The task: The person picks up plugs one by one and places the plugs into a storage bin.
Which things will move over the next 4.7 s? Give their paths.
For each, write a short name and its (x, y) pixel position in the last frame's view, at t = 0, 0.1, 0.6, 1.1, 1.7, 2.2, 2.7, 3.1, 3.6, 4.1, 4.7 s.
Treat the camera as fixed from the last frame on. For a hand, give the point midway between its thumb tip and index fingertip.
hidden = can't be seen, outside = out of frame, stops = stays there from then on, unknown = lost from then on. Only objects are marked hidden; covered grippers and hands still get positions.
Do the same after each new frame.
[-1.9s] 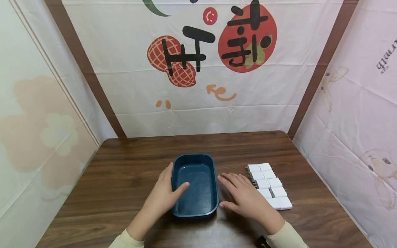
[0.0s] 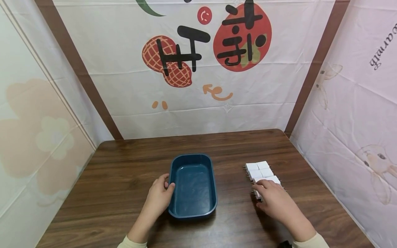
white charger plug: (270, 201) (270, 201) (270, 201) (266, 203) (267, 204) (266, 205) (265, 204) (264, 204) (261, 199) (252, 195) (239, 188)
right hand: (247, 194) (248, 195) (252, 200) (257, 202) (258, 203) (257, 204) (255, 203) (254, 203) (252, 199) (244, 194) (231, 187)

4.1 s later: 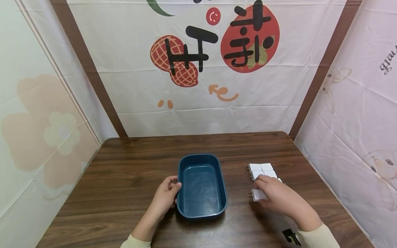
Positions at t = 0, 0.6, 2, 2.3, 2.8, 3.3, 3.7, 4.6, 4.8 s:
white charger plug: (259, 195) (246, 187) (216, 184) (211, 186) (205, 192) (201, 196) (197, 202) (193, 209) (193, 209)
right hand: (249, 195) (236, 187) (205, 186) (200, 187) (194, 192) (189, 196) (185, 201) (182, 210) (182, 210)

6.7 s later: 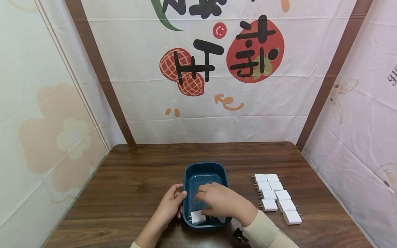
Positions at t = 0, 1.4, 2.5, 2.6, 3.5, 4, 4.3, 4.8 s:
right hand: (189, 207) (216, 177) (238, 170) (239, 169) (249, 173) stops

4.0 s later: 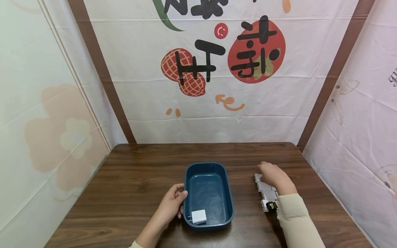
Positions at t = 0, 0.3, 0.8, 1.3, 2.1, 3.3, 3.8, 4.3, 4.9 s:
white charger plug: (259, 177) (258, 176) (258, 175) (258, 176) (258, 176) (254, 172) (250, 171) (243, 171) (235, 175)
right hand: (251, 175) (250, 176) (249, 176) (249, 176) (248, 175) (245, 171) (241, 171) (234, 172) (226, 175)

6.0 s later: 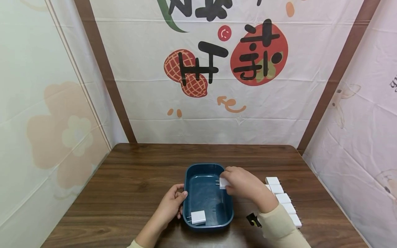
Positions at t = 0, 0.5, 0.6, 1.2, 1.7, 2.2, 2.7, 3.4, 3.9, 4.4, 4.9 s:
white charger plug: (225, 183) (220, 185) (219, 185) (213, 188) (208, 192) (203, 196) (199, 200) (197, 204) (196, 206) stops
right hand: (215, 183) (210, 185) (209, 185) (204, 188) (198, 191) (194, 195) (190, 199) (188, 203) (188, 205) stops

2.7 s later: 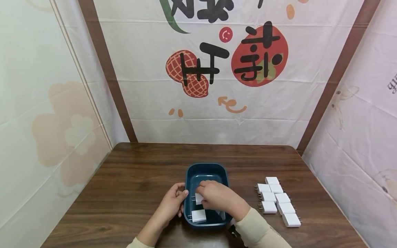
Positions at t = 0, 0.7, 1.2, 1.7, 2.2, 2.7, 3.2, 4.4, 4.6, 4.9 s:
white charger plug: (200, 198) (198, 203) (197, 205) stops
right hand: (190, 198) (189, 202) (189, 204) (188, 206) (188, 207) (188, 207) (188, 206) (197, 195) (201, 193) (206, 191)

